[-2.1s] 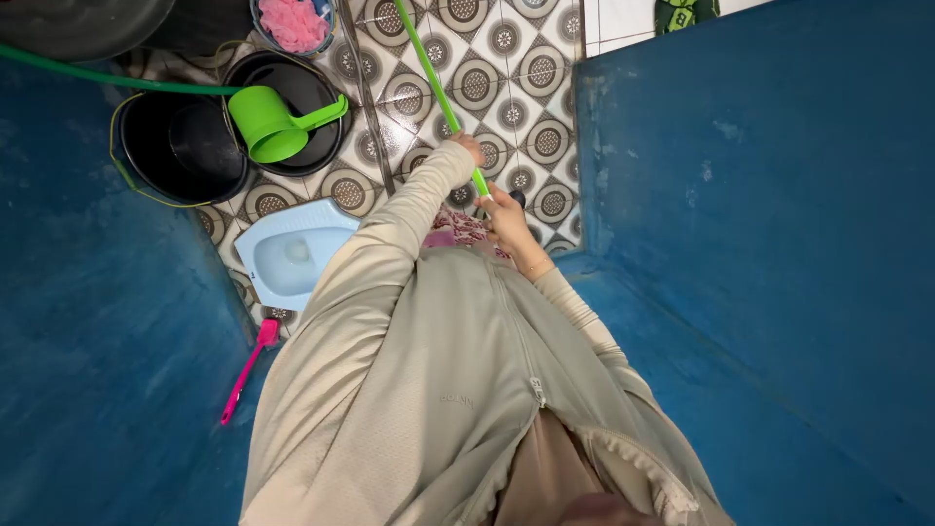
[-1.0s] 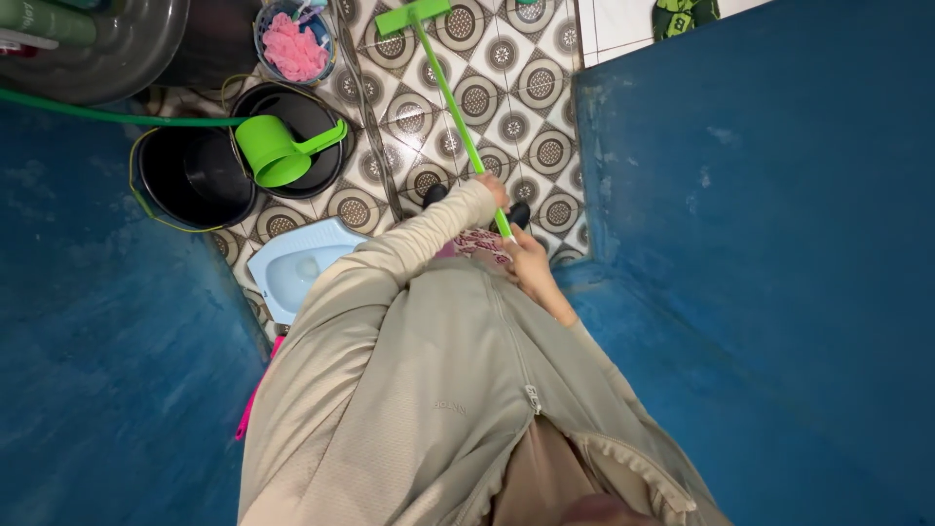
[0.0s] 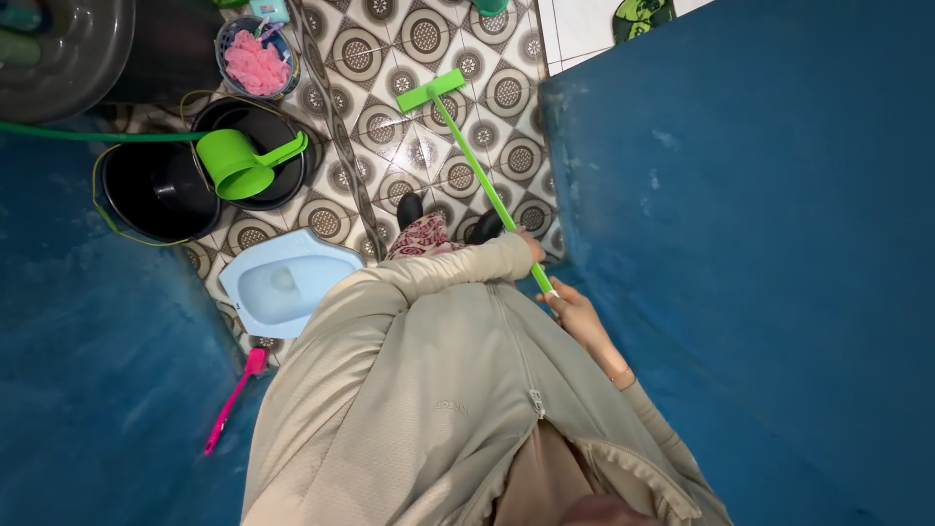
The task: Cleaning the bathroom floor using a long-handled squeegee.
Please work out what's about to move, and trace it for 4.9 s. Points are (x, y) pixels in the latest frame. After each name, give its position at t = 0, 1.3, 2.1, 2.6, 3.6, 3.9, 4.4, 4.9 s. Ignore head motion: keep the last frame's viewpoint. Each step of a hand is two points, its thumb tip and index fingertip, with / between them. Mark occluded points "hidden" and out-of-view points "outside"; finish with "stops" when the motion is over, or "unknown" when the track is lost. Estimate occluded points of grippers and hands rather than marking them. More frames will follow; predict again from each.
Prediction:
green long-handled squeegee: (482, 177) (499, 168) (482, 118) (479, 115) (485, 147) (474, 127) (479, 203) (470, 182)
left hand: (531, 268)/(534, 263) (551, 270)/(553, 261) (518, 203)/(533, 196) (530, 198)/(534, 199) (503, 246)/(514, 239) (502, 220)/(502, 215) (490, 288)/(510, 295) (478, 262)/(486, 267)
right hand: (545, 294)/(550, 278) (565, 290)/(569, 275) (544, 229)/(549, 214) (543, 228)/(547, 215) (518, 272)/(528, 260) (502, 245)/(512, 236) (509, 325)/(518, 314) (486, 304)/(494, 293)

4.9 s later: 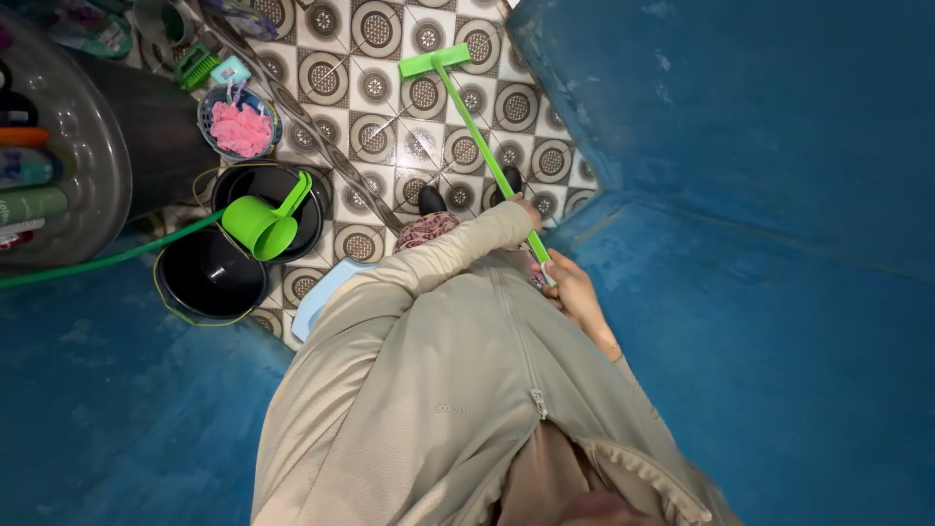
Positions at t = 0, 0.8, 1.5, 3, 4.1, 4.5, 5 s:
green long-handled squeegee: (485, 152) (494, 105) (519, 151) (521, 143) (434, 69) (455, 103) (483, 169)
left hand: (523, 226)/(533, 228) (522, 186)/(527, 185) (552, 241)/(565, 237) (562, 219)/(564, 215) (497, 124)/(486, 129) (535, 167)/(529, 170) (563, 229)/(563, 225)
right hand: (548, 261)/(551, 248) (540, 220)/(543, 211) (580, 263)/(584, 250) (603, 247)/(603, 233) (522, 151)/(522, 135) (566, 188)/(561, 177) (593, 250)/(592, 243)

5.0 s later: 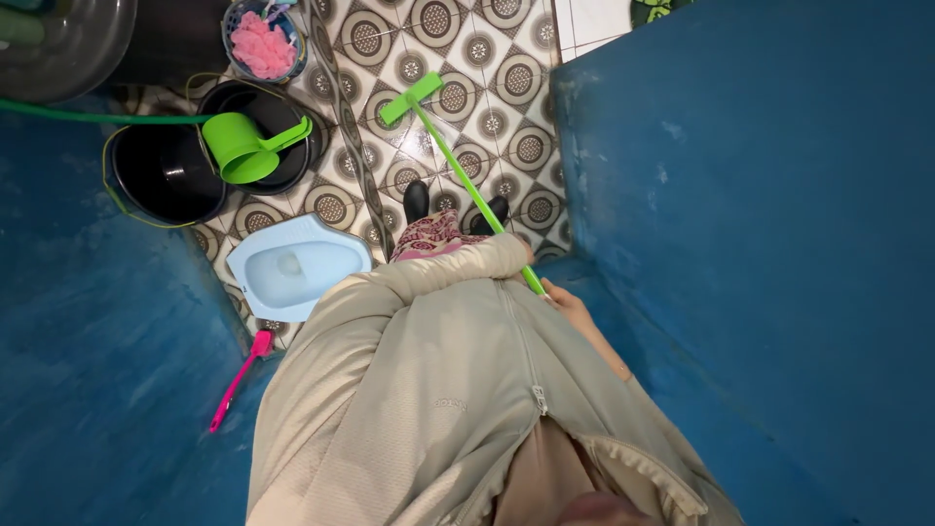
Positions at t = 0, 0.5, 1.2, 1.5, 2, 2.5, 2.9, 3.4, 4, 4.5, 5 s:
green long-handled squeegee: (467, 183) (418, 108) (450, 151) (454, 171) (398, 99) (440, 142) (463, 188) (466, 185) (475, 186) (480, 179) (452, 97)
left hand: (516, 269)/(518, 265) (474, 190)/(464, 193) (500, 226)/(509, 231) (509, 242)/(514, 244) (450, 171)/(448, 180) (490, 221)/(487, 218) (500, 288)/(500, 288) (568, 263)/(584, 265) (514, 287)/(515, 280) (522, 266)/(527, 269) (482, 164)/(485, 168)
right hand: (532, 299)/(534, 292) (479, 225)/(485, 213) (521, 258)/(527, 241) (525, 276)/(527, 267) (456, 208)/(463, 196) (504, 261)/(509, 246) (518, 315)/(523, 301) (522, 325)/(526, 311) (527, 315)/(529, 305) (533, 305)/(535, 300) (496, 198)/(500, 184)

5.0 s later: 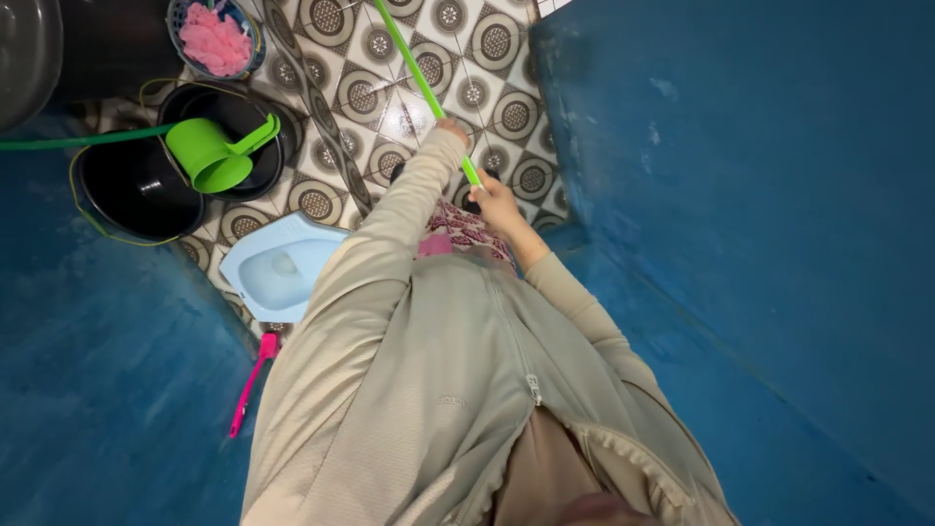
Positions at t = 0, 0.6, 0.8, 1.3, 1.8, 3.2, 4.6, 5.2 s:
green long-handled squeegee: (421, 80) (459, 165) (459, 165) (414, 83) (491, 140) (455, 92) (381, 19) (430, 76)
left hand: (463, 147)/(466, 150) (510, 252)/(514, 256) (519, 248)/(517, 259) (446, 145)/(446, 145) (559, 207)/(559, 212) (520, 156)/(518, 155) (470, 72)/(461, 47) (529, 106)/(530, 100)
right hand: (478, 187)/(481, 170) (528, 299)/(536, 285) (527, 302)/(531, 293) (463, 183)/(468, 166) (573, 250)/(575, 235) (546, 196)/(546, 178) (440, 72)/(439, 64) (496, 135)/(515, 157)

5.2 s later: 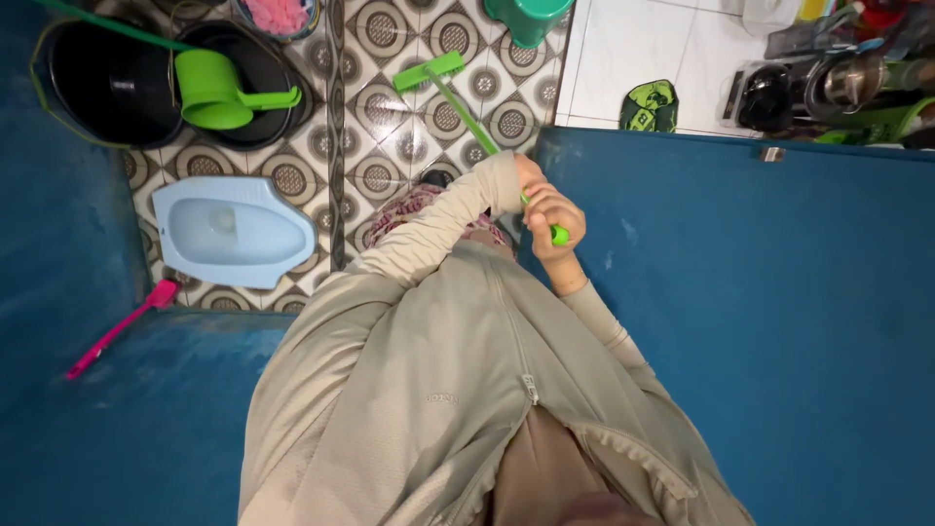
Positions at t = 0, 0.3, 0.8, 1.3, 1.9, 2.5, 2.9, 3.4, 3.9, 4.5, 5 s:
green long-handled squeegee: (481, 136) (480, 148) (485, 144) (480, 131) (479, 104) (448, 117) outside outside outside outside outside
left hand: (538, 191)/(539, 187) (531, 213)/(527, 209) (531, 209)/(517, 206) (520, 203)/(508, 197) (522, 127)/(510, 132) (491, 82)/(482, 106) outside/(485, 14) outside outside outside outside
right hand: (532, 213)/(533, 233) (523, 240)/(524, 251) (532, 245)/(536, 252) (531, 226)/(535, 238) (540, 167)/(548, 187) (517, 108)/(549, 114) outside/(552, 4) outside outside outside outside

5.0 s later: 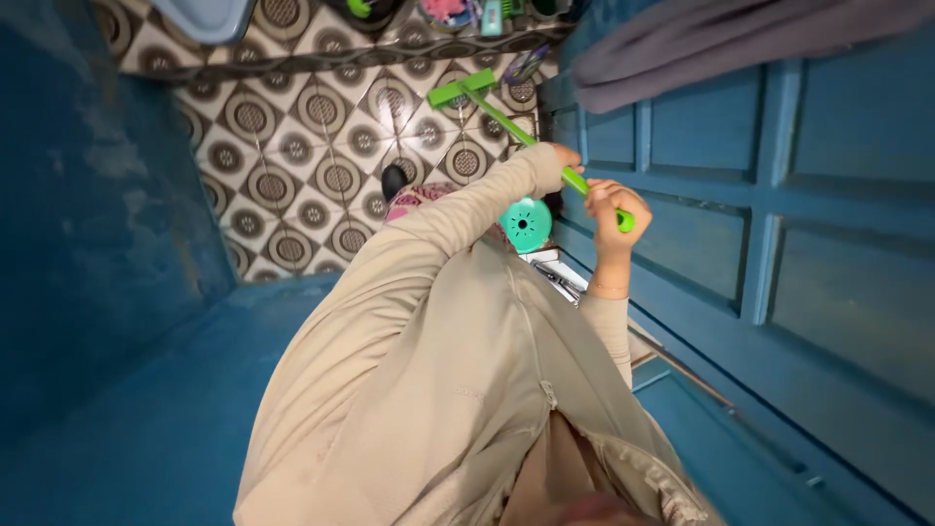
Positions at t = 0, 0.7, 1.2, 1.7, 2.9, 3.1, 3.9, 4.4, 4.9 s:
green long-handled squeegee: (526, 140) (379, 133) (355, 116) (466, 117) (388, 115) (445, 118) (355, 136) (301, 127) (425, 101)
left hand: (582, 174)/(566, 176) (454, 136)/(444, 147) (442, 114)/(436, 128) (555, 129)/(541, 139) (480, 118)/(470, 132) (532, 119)/(521, 133) (450, 144)/(450, 160) (388, 125)/(382, 134) (520, 97)/(512, 112)
right hand: (596, 186)/(597, 217) (443, 161)/(466, 179) (410, 127)/(439, 147) (544, 122)/(567, 153) (482, 128)/(501, 135) (545, 119)/(565, 134) (441, 151)/(452, 165) (371, 133)/(383, 147) (512, 90)/(524, 111)

